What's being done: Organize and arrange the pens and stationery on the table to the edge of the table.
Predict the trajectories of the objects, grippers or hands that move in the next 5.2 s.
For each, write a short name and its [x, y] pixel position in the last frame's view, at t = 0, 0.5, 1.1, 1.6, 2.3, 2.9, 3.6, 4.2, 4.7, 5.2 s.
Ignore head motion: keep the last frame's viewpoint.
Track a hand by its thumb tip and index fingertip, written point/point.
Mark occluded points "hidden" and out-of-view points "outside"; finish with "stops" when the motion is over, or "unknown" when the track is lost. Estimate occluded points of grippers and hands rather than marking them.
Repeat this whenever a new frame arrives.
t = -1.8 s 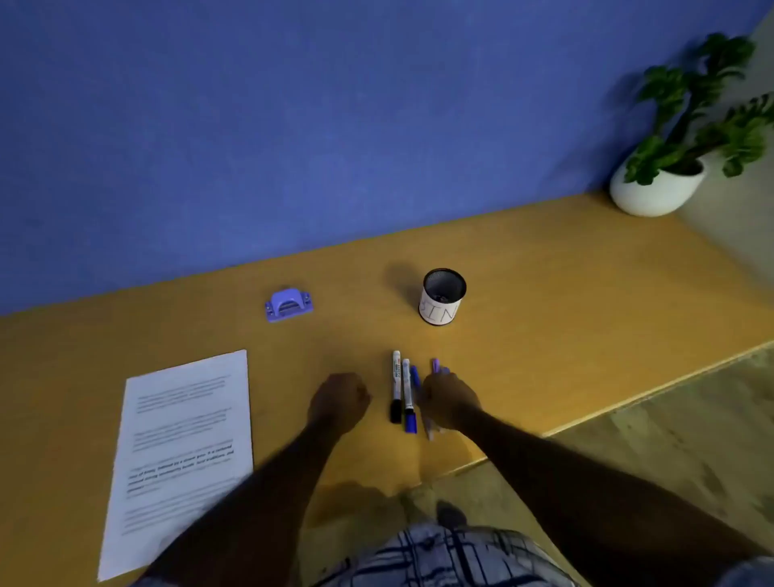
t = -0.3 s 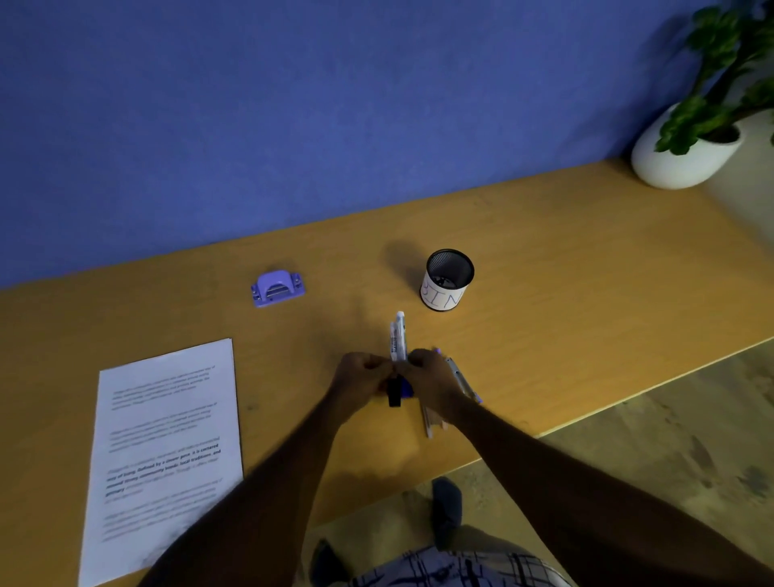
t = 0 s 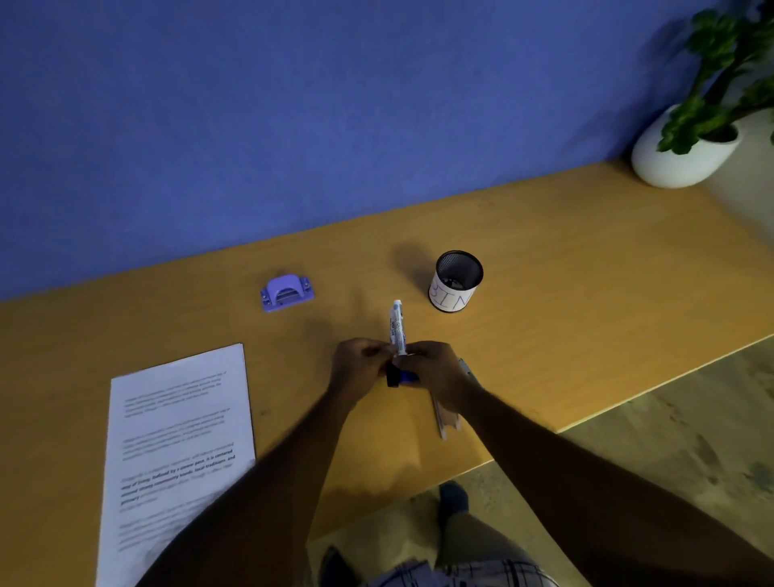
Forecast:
pair of white markers with blue and black caps: [398, 344] [386, 273] [382, 235] stops
blue-capped pen: [438, 420] [438, 420] [438, 420] [438, 420] [438, 420] [438, 420] [425, 393] [449, 369] [481, 372] [474, 377]
small blue and silver stapler: [468, 373] [468, 373] [468, 373] [468, 373] [468, 373] [468, 373] [470, 376] [469, 357] [481, 355] [472, 361]
left hand: [392, 349]/[392, 349] [379, 321]/[369, 313] [374, 326]/[366, 313] [372, 329]/[362, 313] [388, 349]/[376, 335] [428, 368]/[414, 366] [435, 371]/[417, 365] [445, 359]/[441, 366] [437, 371]/[428, 372] [449, 384]/[435, 386]
right hand: [397, 362]/[399, 360] [395, 287]/[397, 290] [391, 249]/[394, 240] [381, 244]/[393, 229] [412, 224]/[423, 208] [476, 367]/[475, 368] [457, 368]/[469, 373] [442, 368]/[452, 373] [460, 359]/[466, 368] [447, 373]/[459, 378]

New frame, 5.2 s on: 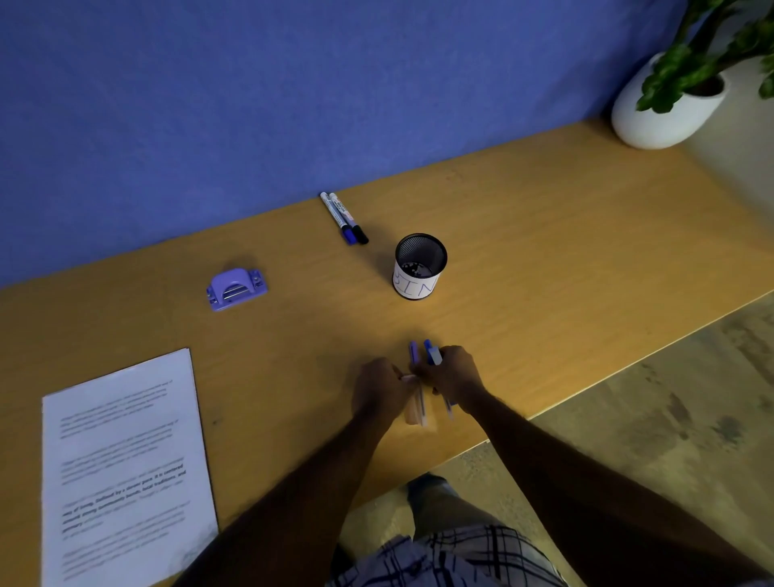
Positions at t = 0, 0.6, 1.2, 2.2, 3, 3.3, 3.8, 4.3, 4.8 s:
blue-capped pen: [438, 373] [418, 358] [366, 247] [359, 214] stops
purple-capped pen: [418, 381] [413, 361] [359, 250] [357, 216] stops
small blue and silver stapler: [435, 357] [426, 349] [370, 232] [368, 207] [375, 211] stops
small clear bottle with pink cap: [411, 399] [372, 365] [340, 304] [342, 290] [341, 278] [329, 254] [361, 195] [382, 191] [380, 196]
left hand: [415, 379]/[400, 381] [374, 346]/[375, 361] [340, 286]/[347, 300] [343, 270]/[347, 277] [341, 261]/[345, 266] [328, 241]/[338, 260] [330, 250]/[323, 251] [329, 264]/[323, 261] [330, 278]/[321, 276]
right hand: [413, 366]/[426, 371] [405, 347]/[406, 359] [347, 236]/[351, 242] [354, 196]/[368, 209] [361, 181]/[367, 184] [330, 252]/[321, 235] [365, 200]/[358, 194] [378, 193]/[384, 182] [354, 206]/[358, 186]

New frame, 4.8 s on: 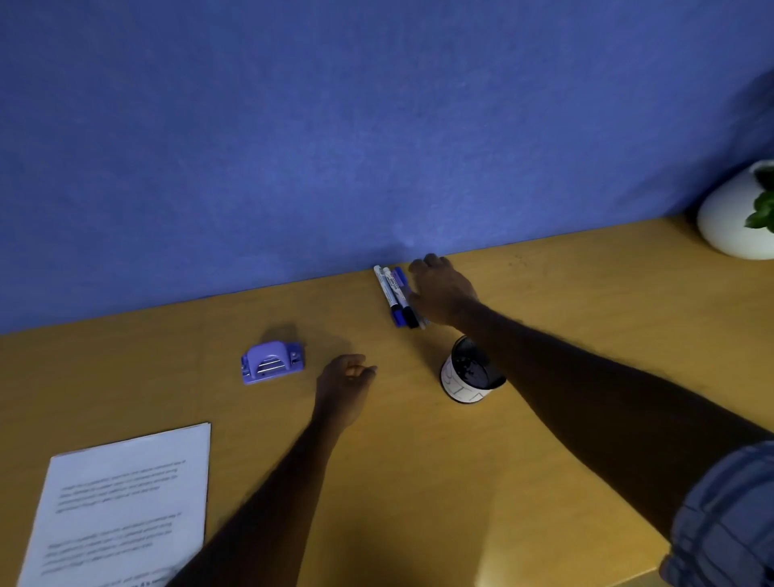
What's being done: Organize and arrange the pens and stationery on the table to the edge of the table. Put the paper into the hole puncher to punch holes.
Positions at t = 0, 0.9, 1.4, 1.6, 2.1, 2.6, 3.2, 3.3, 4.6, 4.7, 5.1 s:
printed white paper sheets: [121, 530] [121, 530] [121, 530] [121, 530] [148, 551] [145, 549] [228, 509] [244, 504] [269, 448] stops
left hand: [373, 366]/[363, 360] [211, 551]/[212, 525] outside outside outside outside [141, 543]/[160, 531] [159, 537]/[176, 520] [217, 493]/[215, 475] [222, 492]/[219, 474] [234, 498]/[232, 484]
right hand: [410, 291]/[416, 269] [277, 505]/[286, 469] [189, 569]/[195, 572] [190, 578]/[189, 583] [170, 554]/[188, 536] [187, 538]/[182, 532] [270, 501]/[266, 485] [287, 495]/[283, 478] [324, 391]/[332, 390] [321, 381]/[325, 382] [315, 372]/[314, 371]

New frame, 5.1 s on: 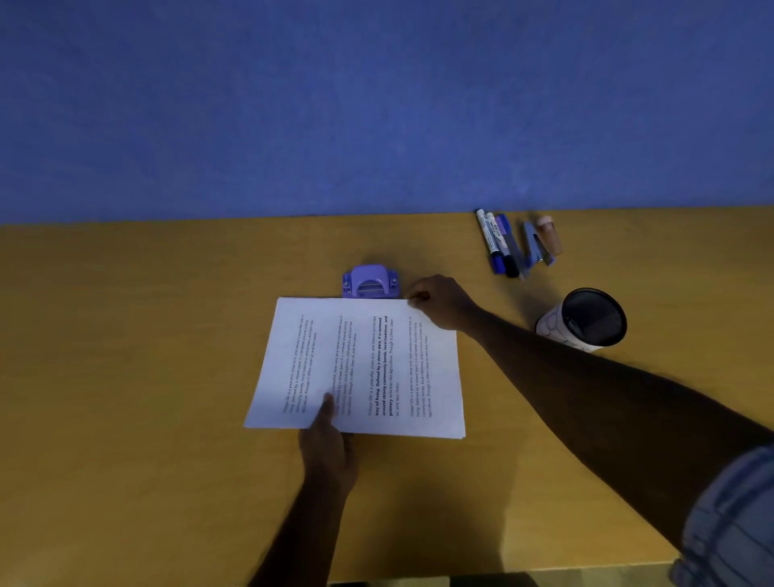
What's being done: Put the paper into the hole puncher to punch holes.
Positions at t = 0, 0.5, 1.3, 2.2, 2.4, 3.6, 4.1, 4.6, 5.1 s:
printed white paper sheets: [360, 366] [360, 355] [375, 345] [373, 347] [373, 346] [374, 347] [374, 347] [378, 368] [382, 386]
left hand: [334, 395]/[329, 385] [336, 387]/[326, 378] [302, 381]/[300, 372] [298, 380]/[295, 373] [298, 378]/[295, 373] [295, 381]/[293, 378] [296, 382]/[294, 377] [297, 403]/[295, 395] [295, 420]/[287, 404]
right hand: [412, 301]/[409, 301] [410, 290]/[407, 291] [418, 279]/[413, 281] [370, 267]/[376, 265] [370, 268]/[382, 268] [368, 268]/[401, 250] [372, 253]/[380, 249] [412, 300]/[412, 298] [399, 324]/[399, 322]

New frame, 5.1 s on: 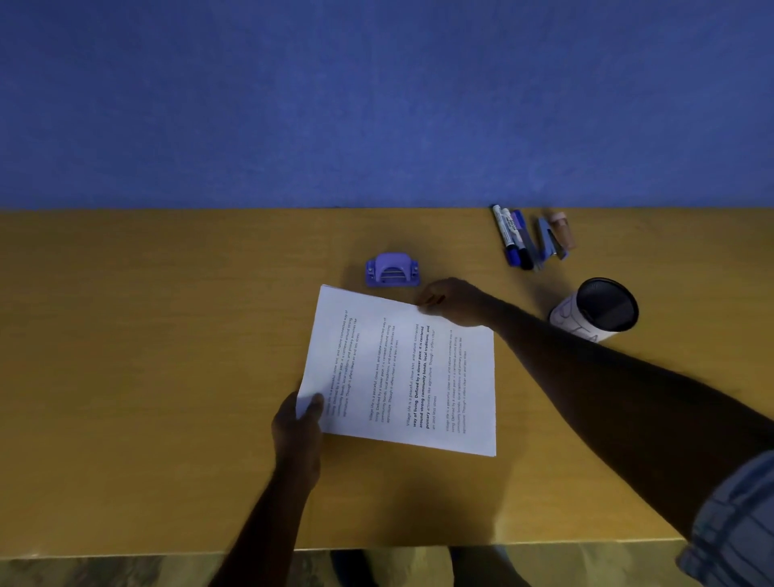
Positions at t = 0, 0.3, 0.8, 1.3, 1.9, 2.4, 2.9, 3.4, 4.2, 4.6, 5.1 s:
printed white paper sheets: [402, 369] [402, 374] [389, 359] [398, 335] [440, 305] [439, 304] [447, 299] [430, 300] [345, 375] [300, 398] [270, 404]
left hand: [321, 396]/[312, 383] [320, 398]/[314, 383] [304, 368]/[303, 358] [353, 346]/[351, 326] [395, 318]/[380, 298] [395, 318]/[377, 291] [389, 312]/[383, 292] [379, 310]/[378, 294] [292, 356]/[302, 349] [247, 378]/[246, 369] [216, 383]/[212, 368]
right hand: [419, 310]/[419, 309] [403, 318]/[406, 319] [409, 296]/[410, 296] [463, 299]/[461, 306] [473, 324]/[481, 289] [474, 318]/[482, 284] [482, 314]/[502, 276] [468, 307]/[474, 289] [413, 360]/[409, 355] [364, 384]/[365, 378] [331, 394]/[332, 390]

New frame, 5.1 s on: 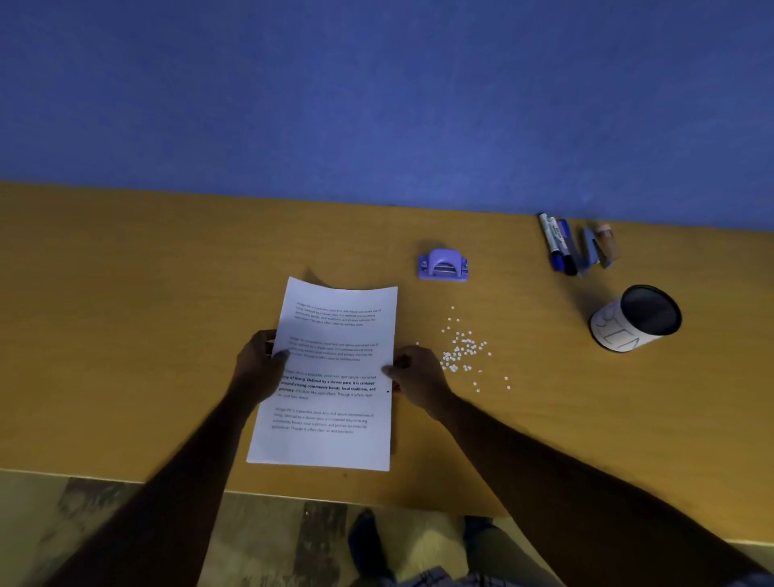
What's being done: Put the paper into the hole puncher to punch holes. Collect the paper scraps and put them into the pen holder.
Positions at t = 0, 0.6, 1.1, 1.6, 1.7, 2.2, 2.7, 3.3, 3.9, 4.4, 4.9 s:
small white paper scraps: [462, 351] [462, 351] [462, 351] [462, 351] [460, 350] [452, 358] [471, 352] [479, 367] [475, 369] [480, 372] [474, 376]
left hand: [284, 350]/[279, 337] [258, 350]/[271, 341] [313, 357]/[309, 335] [446, 401]/[412, 347] [457, 397]/[417, 340] [471, 402]/[437, 350] [486, 389]/[452, 325] [465, 402]/[438, 340] [478, 411]/[454, 351] [471, 413]/[449, 358] [465, 411]/[449, 359]
right hand: [385, 369]/[386, 365] [370, 357]/[383, 361] [433, 360]/[432, 347] [474, 347]/[481, 310] [466, 334]/[471, 296] [456, 379]/[446, 334] [507, 382]/[530, 343] [473, 374]/[492, 331] [484, 404]/[508, 358] [474, 396]/[498, 353] [498, 413]/[522, 370]

